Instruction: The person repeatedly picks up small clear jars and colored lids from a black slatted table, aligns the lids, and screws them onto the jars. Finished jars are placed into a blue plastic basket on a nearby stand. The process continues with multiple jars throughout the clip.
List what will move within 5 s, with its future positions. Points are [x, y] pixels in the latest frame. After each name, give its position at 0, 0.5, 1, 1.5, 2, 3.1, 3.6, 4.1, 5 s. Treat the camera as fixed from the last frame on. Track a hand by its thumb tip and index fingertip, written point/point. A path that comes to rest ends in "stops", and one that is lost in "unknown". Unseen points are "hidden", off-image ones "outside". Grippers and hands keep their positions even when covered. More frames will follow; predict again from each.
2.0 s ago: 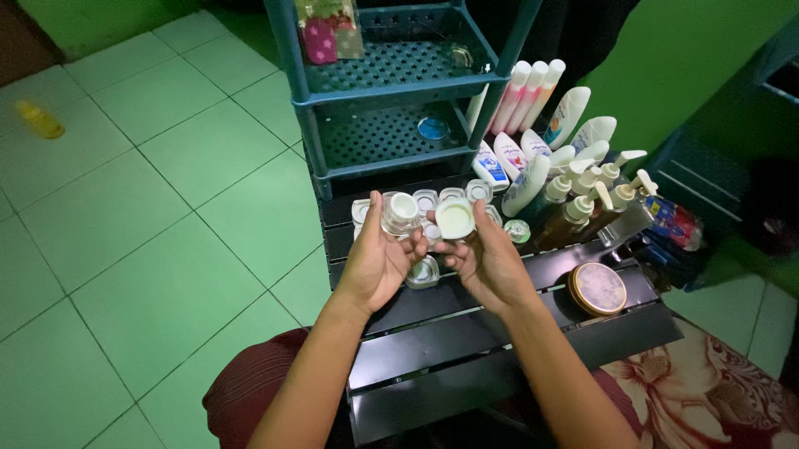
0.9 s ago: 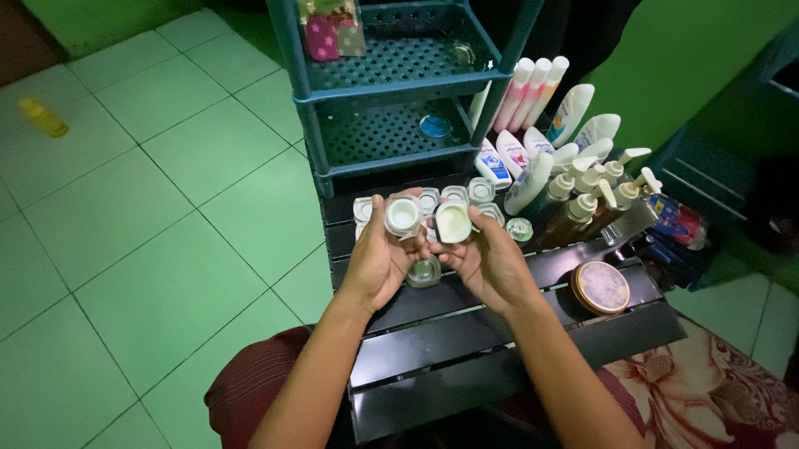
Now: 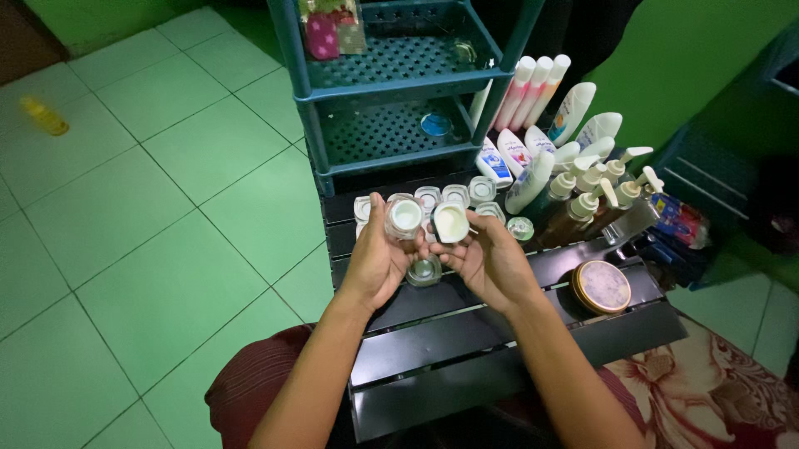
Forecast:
small clear glass jar: [403, 218] [401, 223] [406, 223] [404, 225] [401, 225] [413, 222] [416, 226] stops
green jar lid with white lining: [449, 223] [450, 228] [449, 228] [449, 228] [447, 226] [437, 224] [431, 229] [437, 229] [438, 228]
left hand: [371, 197]/[415, 211] [371, 199]/[417, 220] [373, 198]/[420, 210] [372, 198]/[424, 211] [372, 199]/[423, 215] [397, 210]/[409, 202] [414, 221]/[415, 205] [424, 225]/[419, 207] [423, 230]/[424, 207]
right hand: [475, 213]/[447, 214] [473, 217]/[445, 219] [472, 219]/[445, 219] [471, 217]/[443, 219] [470, 214]/[437, 217] [433, 252]/[441, 202] [429, 257]/[436, 206] [432, 256]/[437, 213] [440, 255]/[441, 206]

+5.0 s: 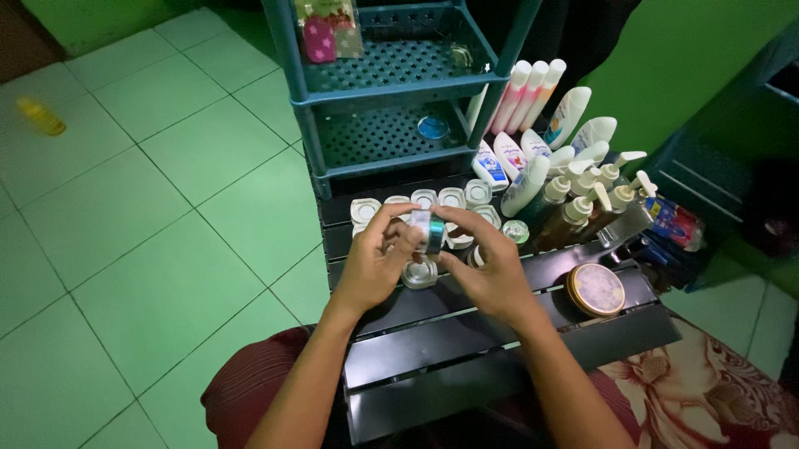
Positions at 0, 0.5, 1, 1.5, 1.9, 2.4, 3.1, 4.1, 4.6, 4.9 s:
small clear glass jar: [419, 231] [428, 229] [422, 217] [422, 235] [421, 238] [418, 237] [418, 240] [392, 161] [372, 81] [351, 68]
green jar lid with white lining: [436, 233] [445, 231] [437, 218] [424, 227] [423, 232] [419, 227] [418, 227] [392, 142] [374, 64] [348, 49]
left hand: [420, 235]/[421, 212] [430, 246]/[430, 211] [415, 219]/[421, 184] [437, 247]/[425, 198] [410, 219]/[426, 211] [429, 235]/[424, 212] [393, 210]/[416, 213] [333, 152]/[290, 112] [274, 83]/[269, 42] [275, 70]/[279, 36]
right hand: [437, 260]/[439, 210] [445, 252]/[447, 217] [429, 250]/[447, 200] [428, 254]/[437, 206] [418, 258]/[431, 210] [421, 255]/[431, 211] [413, 257]/[429, 207] [389, 173]/[402, 125] [370, 95]/[392, 54] [351, 79]/[361, 54]

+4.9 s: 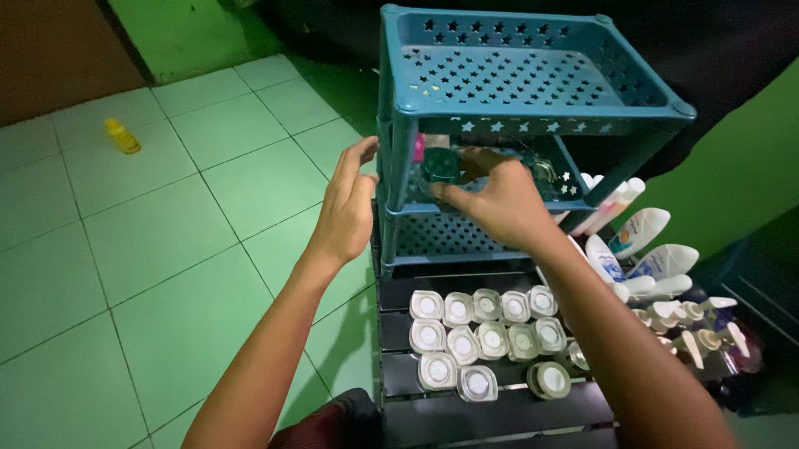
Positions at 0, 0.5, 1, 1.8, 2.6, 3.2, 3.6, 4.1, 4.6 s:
small clear glass jar: [437, 178] [416, 175] [413, 176] [406, 176] stops
green jar lid with white lining: [439, 163] [417, 159] [418, 161] [407, 155] stops
left hand: [367, 177]/[374, 141] [372, 177]/[373, 139] [376, 179]/[376, 135] [359, 208]/[351, 179] [443, 346]/[446, 329] [440, 351]/[445, 330] [430, 347]/[442, 327] stops
right hand: [438, 193]/[449, 165] [411, 182]/[431, 158] [408, 182]/[430, 170] [438, 195]/[457, 157] [517, 374]/[519, 378] [577, 376]/[576, 362] [570, 378]/[569, 365] [501, 394]/[509, 370] [466, 421]/[484, 368]

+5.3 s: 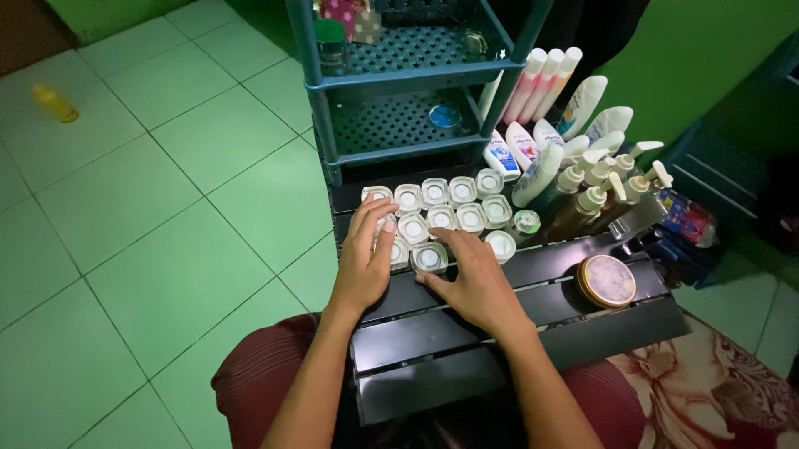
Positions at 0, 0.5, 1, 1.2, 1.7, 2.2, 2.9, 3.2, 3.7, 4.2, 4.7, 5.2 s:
small clear glass jar: [428, 258] [428, 258] [428, 258] [436, 256] [433, 235] [422, 232] [415, 228] [412, 234] [422, 227] [421, 215] [405, 222] [392, 221]
green jar lid with white lining: hidden hidden hidden hidden [435, 231] [430, 224] [424, 221] [429, 211] [445, 216] [426, 213] [408, 210] [394, 220]
left hand: [389, 224]/[397, 208] [392, 227]/[398, 210] [398, 230]/[394, 200] [399, 229]/[391, 200] [444, 264]/[425, 209] [423, 257]/[420, 204] [421, 249]/[415, 196] [429, 250]/[422, 198] [438, 249]/[433, 201] [427, 235]/[415, 192] [384, 214]/[400, 203] [369, 203]/[394, 204]
right hand: [421, 279]/[432, 229] [421, 280]/[433, 230] [420, 277]/[436, 227] [425, 272]/[439, 228] [469, 224]/[447, 220] [413, 246]/[426, 202] [436, 207]/[422, 222] [424, 218]/[419, 217] [459, 197]/[431, 218] [453, 200]/[424, 210] [406, 219]/[419, 215] [397, 250]/[396, 197]

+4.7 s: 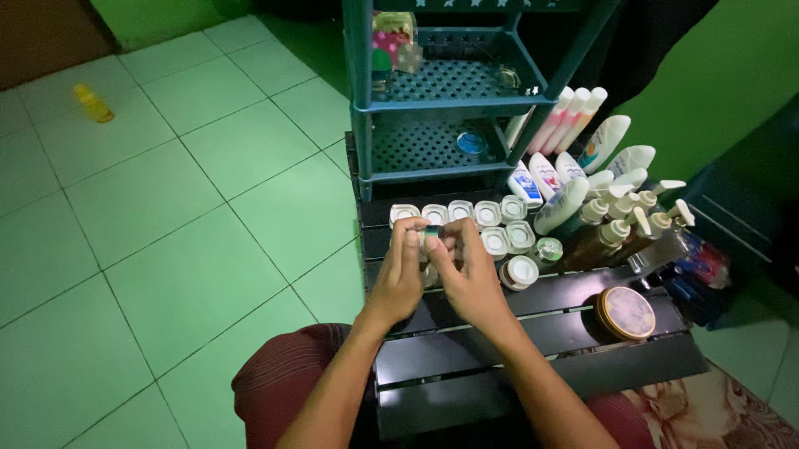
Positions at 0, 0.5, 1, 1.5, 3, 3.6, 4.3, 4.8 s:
small clear glass jar: [426, 243] [412, 241] [401, 239] [400, 235] [295, 245] [266, 252] [289, 259] [333, 246]
green jar lid with white lining: [432, 232] [421, 240] [463, 237] [450, 239] [337, 232] [308, 242] [324, 246] [377, 243]
left hand: [410, 234]/[424, 225] [394, 222]/[416, 225] [384, 210]/[429, 238] [371, 216]/[412, 224] [265, 244]/[299, 239] [238, 265]/[272, 243] [265, 268]/[299, 250] [302, 246]/[340, 227]
right hand: [430, 240]/[442, 237] [422, 269]/[426, 218] [482, 237]/[463, 207] [475, 231]/[443, 219] [358, 226]/[327, 225] [321, 234]/[296, 231] [338, 236]/[315, 236] [398, 236]/[372, 234]

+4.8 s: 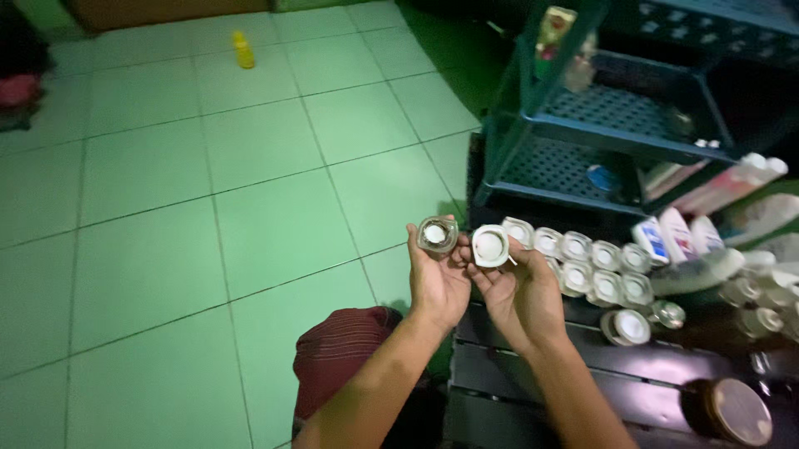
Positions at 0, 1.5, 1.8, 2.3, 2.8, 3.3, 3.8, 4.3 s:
small clear glass jar: [437, 234] [543, 249] [531, 252] [521, 252] [538, 257] [536, 263] [528, 258] [527, 255]
green jar lid with white lining: [489, 246] [598, 285] [595, 284] stops
left hand: [408, 226]/[449, 219] [518, 226]/[547, 239] [509, 230]/[544, 246] [496, 230]/[531, 244] [519, 242]/[525, 244] [532, 256]/[527, 243] [500, 236]/[538, 252] [502, 234]/[535, 248]
right hand: [513, 246]/[487, 236] [630, 286]/[604, 271] [628, 288]/[601, 271] [626, 287]/[596, 273] [622, 289]/[597, 274] stops

